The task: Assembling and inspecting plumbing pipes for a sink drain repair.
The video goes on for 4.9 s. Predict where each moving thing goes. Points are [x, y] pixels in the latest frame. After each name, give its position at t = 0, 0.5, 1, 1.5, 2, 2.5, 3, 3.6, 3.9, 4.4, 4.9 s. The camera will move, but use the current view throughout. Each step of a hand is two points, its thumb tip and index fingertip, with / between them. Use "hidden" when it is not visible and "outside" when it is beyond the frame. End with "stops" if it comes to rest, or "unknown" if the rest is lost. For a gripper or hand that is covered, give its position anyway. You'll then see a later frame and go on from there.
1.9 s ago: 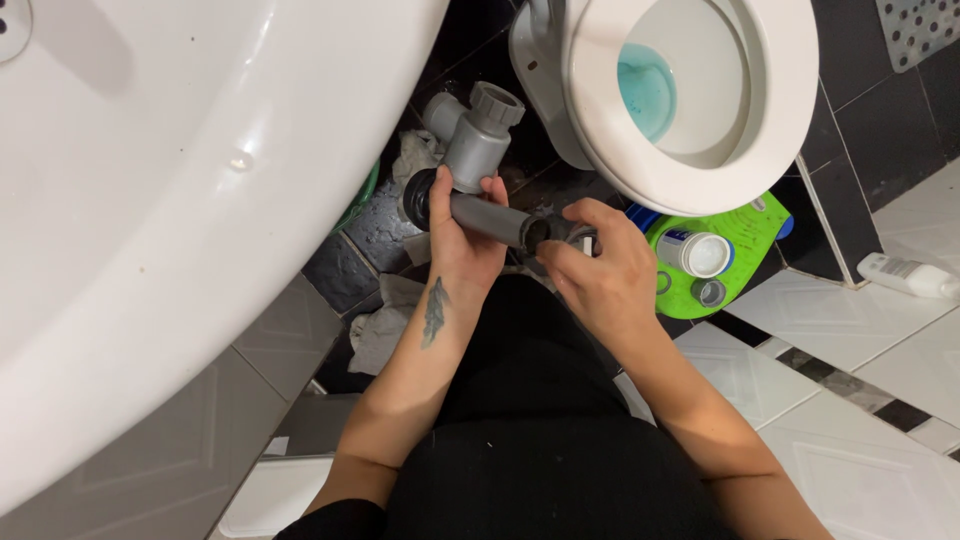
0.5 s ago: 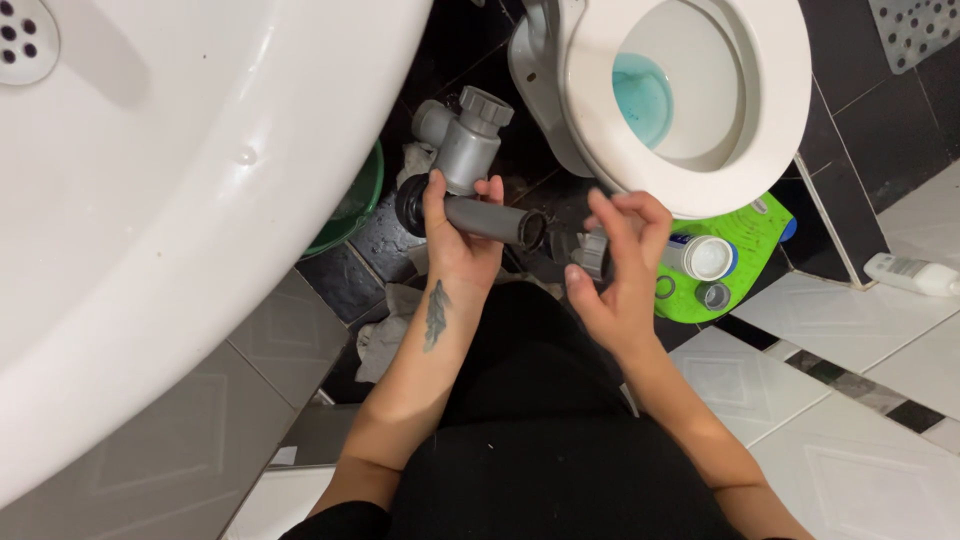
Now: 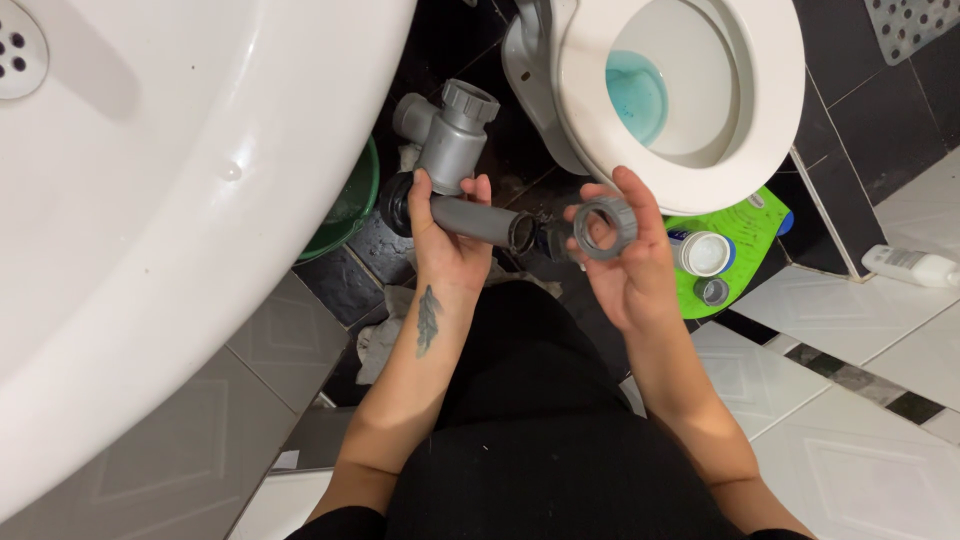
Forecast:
gray straight pipe with black gasket: [462, 218] [463, 216] [458, 217] [499, 235] [486, 225] [482, 232] [483, 233] [478, 224] [479, 223] stops
gray bottle trap body: [451, 143] [451, 136] [457, 137] [493, 149] [480, 144] [469, 149] [470, 151] [458, 150] [459, 150] [483, 157] [484, 160]
gray ribbed slip nut: [605, 226] [594, 212] [598, 209] [538, 215] [521, 208] [520, 209] [525, 212] [579, 218] [553, 237] [545, 239] [527, 232]
thin black rubber washer: [521, 231] [533, 233] [545, 239] [544, 274] [537, 262] hidden hidden hidden hidden hidden hidden
left hand: [415, 172]/[454, 172] [415, 169]/[449, 171] [432, 175]/[447, 171] [451, 181]/[521, 176] [442, 178]/[508, 173] [435, 186]/[503, 174] [439, 189]/[510, 179] [427, 188]/[482, 170] [430, 189]/[475, 169] [448, 189]/[497, 178] [450, 189]/[504, 181]
right hand: [642, 251]/[619, 173] [604, 234]/[612, 171] [571, 237]/[617, 171] [535, 247]/[551, 186] [522, 287]/[539, 233] [537, 255]/[545, 204] [531, 243]/[533, 204] [571, 250]/[594, 182] [556, 268]/[569, 205] [540, 270]/[542, 207] [547, 255]/[553, 209]

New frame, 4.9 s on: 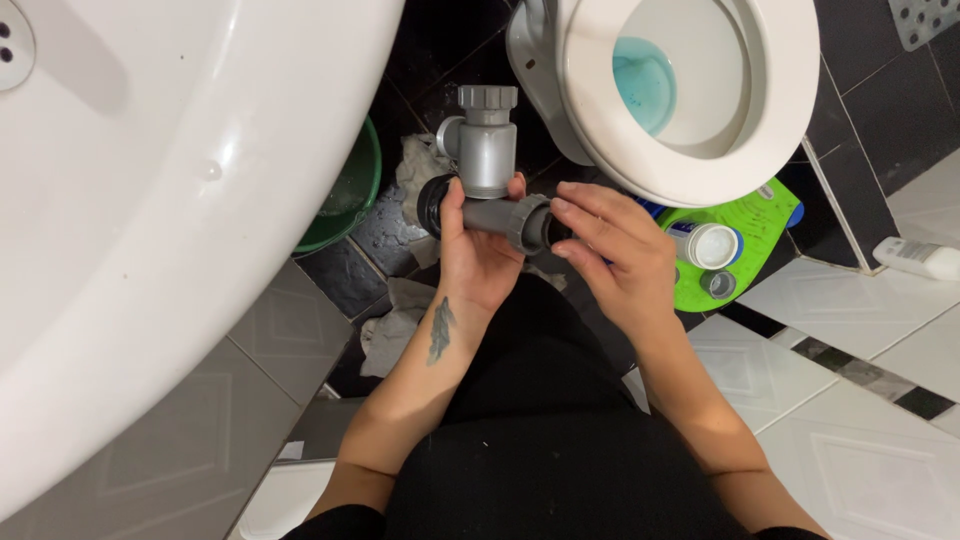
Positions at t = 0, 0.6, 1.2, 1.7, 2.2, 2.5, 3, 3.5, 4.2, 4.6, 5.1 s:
gray straight pipe with black gasket: [487, 214] [487, 219] [480, 215] [479, 214] [466, 221] [464, 221] [460, 202] [469, 197] [480, 205] [480, 203] [473, 200]
gray bottle trap body: [486, 148] [492, 149] [484, 144] [468, 139] [444, 143] [439, 144] [434, 133] [448, 136] [481, 139] [477, 138] [466, 134]
gray ribbed slip nut: [530, 224] [526, 228] [515, 229] [520, 225] [525, 223] [525, 217] [512, 197] [506, 191] [525, 212] [530, 210] [536, 206]
thin black rubber washer: hidden [557, 234] [544, 241] [556, 231] [561, 222] [556, 213] [541, 192] [536, 185] [550, 216] [555, 217] hidden
left hand: [451, 179]/[507, 171] [456, 183]/[518, 177] [449, 176]/[515, 171] [433, 177]/[493, 163] [426, 201]/[467, 171] [427, 201]/[461, 170] [416, 178]/[452, 158] [428, 174]/[468, 164] [449, 169]/[491, 167] [450, 170]/[483, 163] [440, 168]/[478, 164]
right hand: [550, 249]/[558, 201] [548, 254]/[556, 204] [559, 236]/[554, 222] [564, 241]/[562, 206] [543, 242]/[560, 197] [544, 232]/[562, 195] [536, 210]/[552, 196] [527, 203]/[544, 210] [547, 242]/[549, 196] [529, 264]/[557, 167] [520, 239]/[548, 152]

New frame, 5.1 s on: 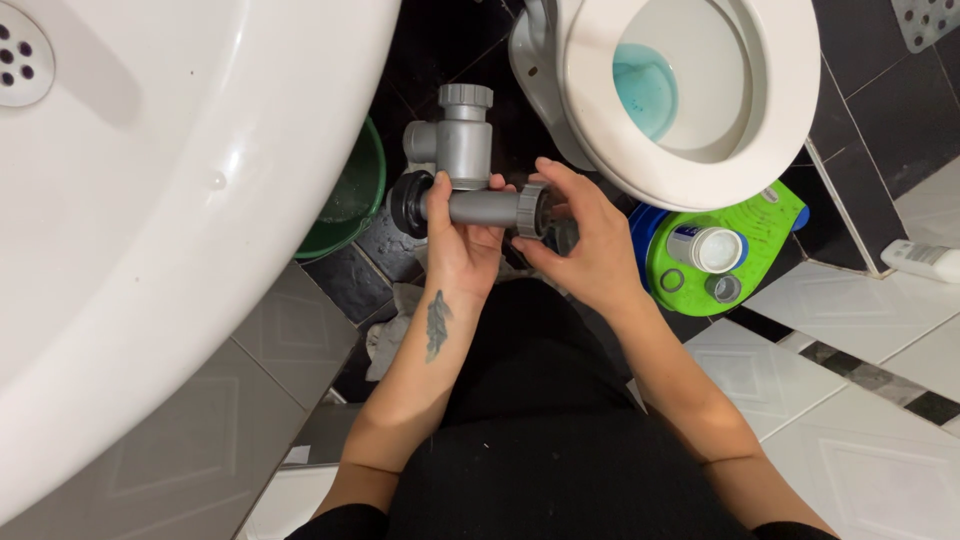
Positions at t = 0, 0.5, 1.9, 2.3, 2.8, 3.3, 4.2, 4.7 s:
gray straight pipe with black gasket: [471, 207] [477, 211] [431, 214] [439, 199] [460, 204] [473, 212] [446, 197] [478, 165]
gray bottle trap body: [463, 143] [476, 151] [575, 197] [597, 242] [588, 261] [592, 266] [587, 267] [587, 261]
gray ribbed slip nut: [531, 212] [531, 218] [488, 227] [501, 212] [525, 226] [532, 241] [527, 238] [551, 221]
left hand: [437, 176]/[476, 171] [445, 179]/[486, 176] [395, 178]/[429, 184] [395, 164]/[430, 166] [423, 162]/[456, 166] [442, 169]/[471, 175] [511, 227]/[478, 168] [537, 245]/[514, 135]
right hand: [517, 244]/[541, 159] [520, 250]/[533, 172] [589, 237]/[615, 174] [644, 227]/[617, 169] [584, 280]/[630, 167] [574, 290]/[616, 194] [560, 281]/[627, 207] [615, 231]/[613, 176]

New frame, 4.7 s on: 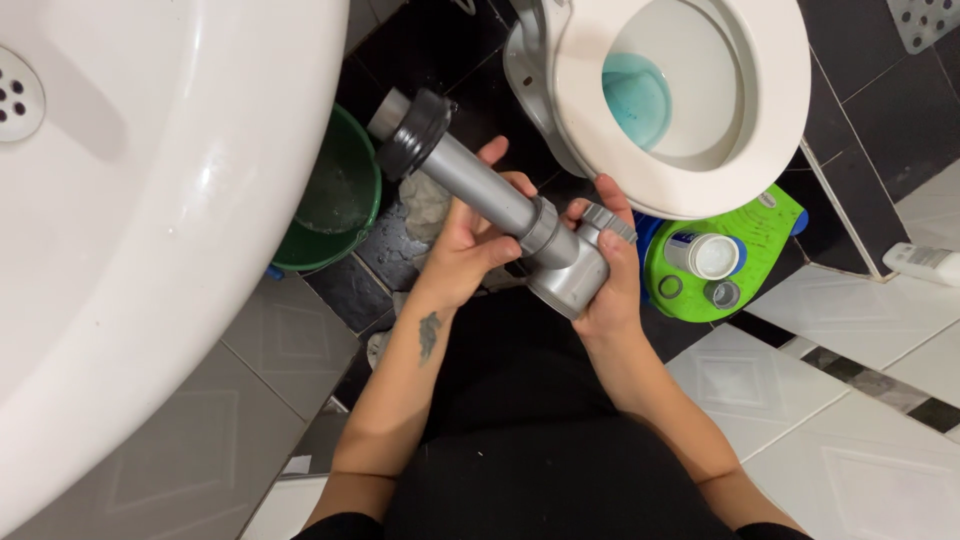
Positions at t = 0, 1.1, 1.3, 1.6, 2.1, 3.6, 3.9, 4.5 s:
gray straight pipe with black gasket: [465, 172] [460, 184] [458, 190] [460, 187] [443, 181] [428, 174] [430, 175] [459, 150]
gray bottle trap body: [576, 266] [575, 265] [571, 267] [577, 266] [554, 269] [549, 255] [551, 273] [544, 254]
gray ribbed slip nut: [538, 226] [537, 229] [532, 233] [540, 229] [520, 233] [506, 226] [508, 231] [515, 217]
left hand: [525, 251]/[501, 143] [528, 259]/[492, 145] [510, 274]/[487, 148] [536, 268]/[495, 147] [527, 231]/[472, 142] [497, 229]/[471, 133] [517, 202]/[509, 157] [514, 208]/[506, 145]
right hand: [603, 235]/[601, 181] [604, 232]/[594, 180] [600, 236]/[590, 183] [608, 240]/[601, 178] [598, 223]/[567, 187] [530, 279]/[571, 185] [511, 281]/[582, 214] [559, 254]/[557, 194]

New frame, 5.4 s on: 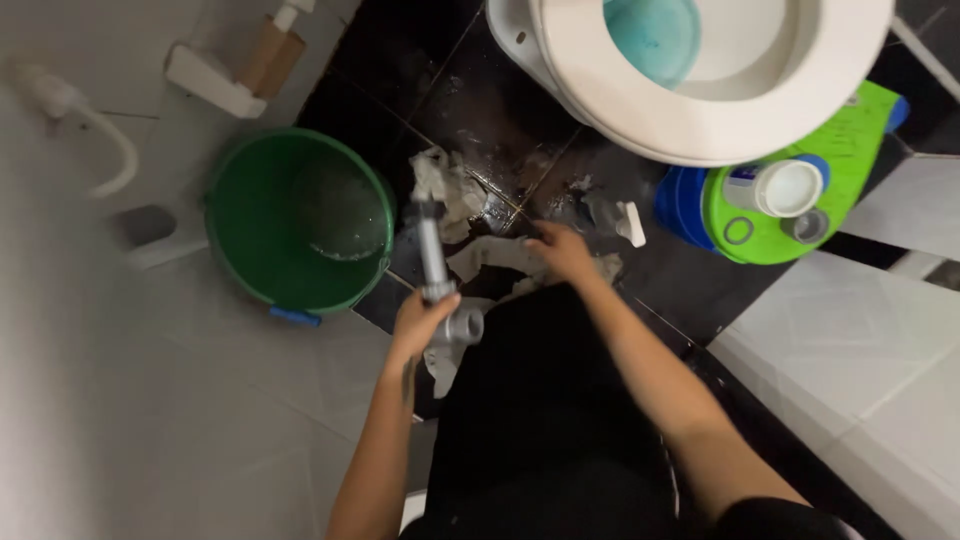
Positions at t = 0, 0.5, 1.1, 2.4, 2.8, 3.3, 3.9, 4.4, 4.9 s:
gray straight pipe with black gasket: [430, 247] [410, 266] [447, 237] [702, 157] [550, 204] [445, 238] [442, 253] [435, 276] [510, 282]
gray bottle trap body: [456, 326] [438, 332] [483, 340] [579, 318] [558, 363] [615, 313] [621, 311] [615, 297] [578, 362]
gray ribbed slip nut: [438, 293] [421, 305] [461, 298] [618, 258] [550, 304] [543, 285] [553, 307] [542, 331] [567, 366]
dirty off-white rag: [449, 189] [430, 170] [590, 243] [647, 263] [594, 301] [645, 350] [625, 337] [583, 337] [585, 393]
left hand: [456, 298]/[447, 293] [438, 310]/[422, 303] [485, 310]/[469, 287] [518, 301]/[522, 295] [566, 262]/[545, 189] [442, 210]/[458, 203] [504, 231]/[503, 245] [520, 270]/[516, 275] [559, 324]/[580, 297]
right hand: [524, 244]/[536, 220] [455, 189]/[467, 183] [670, 203]/[585, 178] [685, 207]/[634, 192] [568, 258]/[542, 245] [595, 308]/[577, 258] [591, 291]/[595, 255] [606, 277]/[583, 246] [600, 269]/[544, 292]

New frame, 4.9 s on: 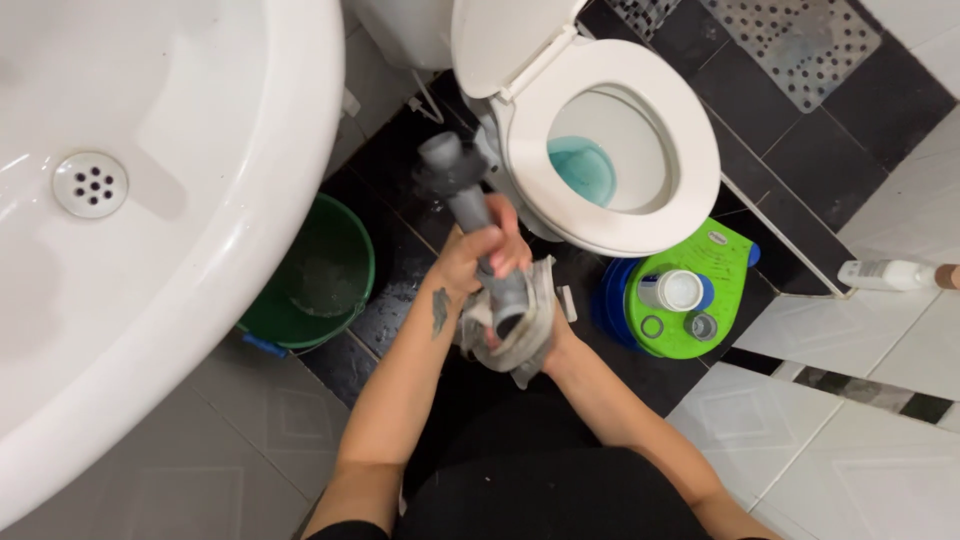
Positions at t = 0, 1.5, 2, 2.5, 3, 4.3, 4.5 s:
gray straight pipe with black gasket: [470, 208] [453, 162] [557, 247] [560, 243] [554, 232] [466, 172] [454, 178]
gray bottle trap body: [510, 306] [520, 252] [509, 348] [516, 341] [519, 326] [510, 277] [514, 282]
gray ribbed slip nut: [498, 270] [481, 216] [519, 300] [520, 298] [518, 286] [493, 233] [490, 234]
dirty off-white rag: [513, 327] [533, 293] [548, 233] [541, 243] [546, 232] [536, 262] [505, 296]
left hand: [494, 232]/[508, 229] [504, 254]/[499, 233] [530, 330]/[512, 316] [534, 322]/[508, 299] [532, 309]/[500, 295] [432, 268]/[465, 250] [465, 268]/[473, 246]
right hand: [530, 265]/[493, 279] [525, 286]/[524, 266] [577, 210]/[564, 245] [559, 242]/[552, 234] [549, 218]/[544, 207] [559, 238]/[504, 239] [543, 236]/[491, 251]

